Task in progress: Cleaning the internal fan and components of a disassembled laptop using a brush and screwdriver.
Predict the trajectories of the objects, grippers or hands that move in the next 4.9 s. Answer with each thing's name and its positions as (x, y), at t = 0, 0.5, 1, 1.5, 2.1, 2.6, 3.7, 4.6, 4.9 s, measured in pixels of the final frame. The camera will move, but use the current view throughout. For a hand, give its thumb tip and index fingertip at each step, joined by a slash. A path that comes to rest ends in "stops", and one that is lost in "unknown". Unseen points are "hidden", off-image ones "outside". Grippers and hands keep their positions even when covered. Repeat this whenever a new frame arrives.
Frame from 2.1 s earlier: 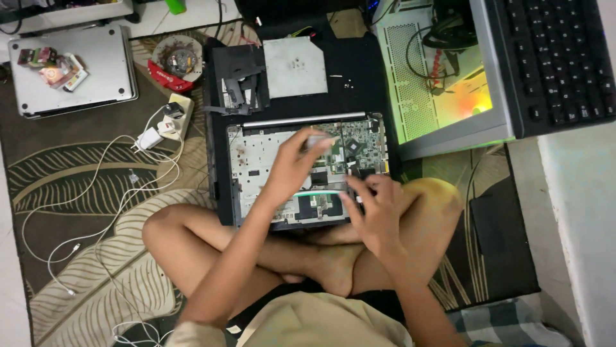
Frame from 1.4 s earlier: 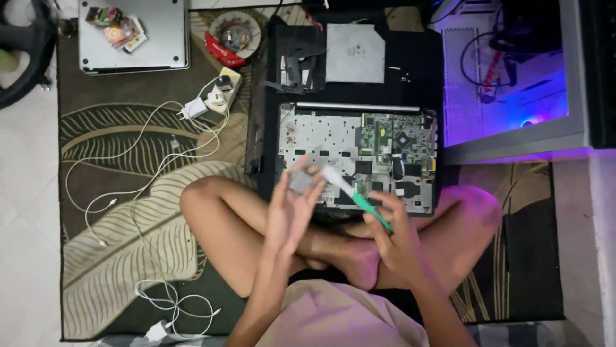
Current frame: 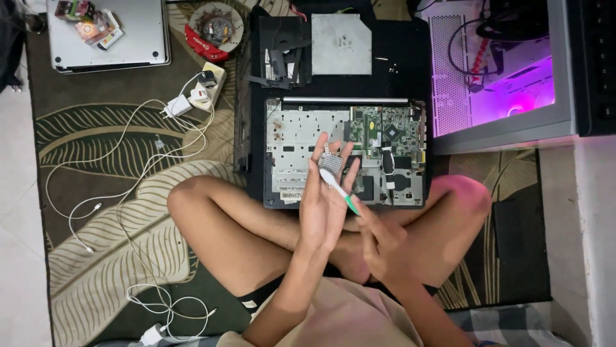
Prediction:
green and white toothbrush: (350, 202) (358, 191) (367, 192) (352, 206) (384, 179) (357, 198) (350, 210) (362, 196) (364, 206)
small metal heatsink plate: (331, 164) (329, 166) (325, 170) (330, 167) (329, 175) (330, 181) (325, 178) (330, 183) (326, 180)
left hand: (309, 161)/(322, 135) (314, 165)/(313, 135) (306, 162)/(313, 159) (306, 159)/(323, 136) (308, 163)/(324, 160) (308, 153)/(349, 160) (294, 148)/(334, 161) (303, 154)/(346, 155) (311, 160)/(324, 153)
right hand: (361, 222)/(355, 202) (371, 210)/(364, 188) (377, 211)/(371, 192) (373, 224)/(356, 206) (389, 198)/(384, 174) (372, 215)/(361, 199) (363, 231)/(351, 210) (377, 215)/(376, 200) (381, 228)/(371, 204)

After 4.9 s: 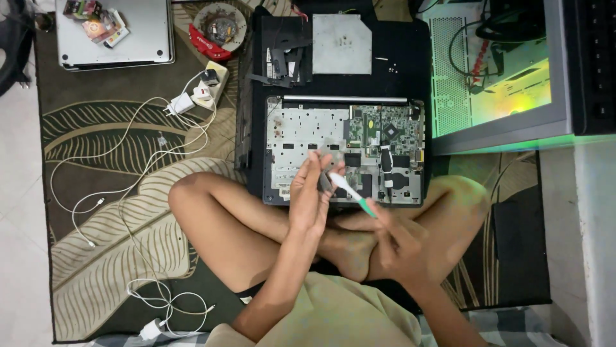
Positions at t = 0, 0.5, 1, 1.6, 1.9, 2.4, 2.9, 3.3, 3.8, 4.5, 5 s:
green and white toothbrush: (364, 204) (349, 206) (365, 194) (377, 185) (377, 181) (382, 184) (376, 200) (380, 189) (350, 199) (353, 200) (427, 196)
small metal heatsink plate: (326, 178) (326, 175) (330, 171) (329, 168) (338, 175) (338, 184) (336, 185) (330, 175) (322, 183) (320, 182) (320, 150)
left hand: (311, 158)/(324, 152) (299, 160)/(320, 148) (308, 160)/(322, 138) (303, 160)/(317, 138) (325, 168)/(337, 146) (346, 192)/(351, 165) (341, 188)/(336, 177) (323, 174)/(340, 163) (295, 163)/(343, 168) (290, 161)/(331, 166) (303, 132)/(329, 133)
right hand: (381, 227)/(370, 202) (367, 223)/(353, 204) (385, 224)/(373, 210) (392, 201)/(390, 184) (391, 206)/(388, 183) (409, 216)/(406, 213) (392, 221)/(385, 200) (390, 203)/(383, 181) (362, 213)/(350, 195) (370, 218)/(361, 204) (425, 215)/(434, 194)

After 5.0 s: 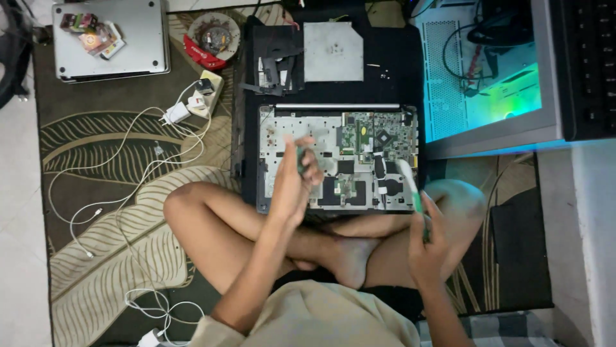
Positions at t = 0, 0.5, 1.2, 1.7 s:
green and white toothbrush: (416, 200) (436, 207) (440, 213) (451, 216)
small metal heatsink plate: (302, 160) (285, 56) (290, 67) (290, 67)
left hand: (288, 141)/(314, 141) (301, 67)/(280, 45) (362, 152)/(378, 134) (386, 185)/(390, 172)
right hand: (415, 218)/(423, 198) (430, 222)/(434, 212) (434, 225)/(437, 218) (438, 230)/(445, 221)

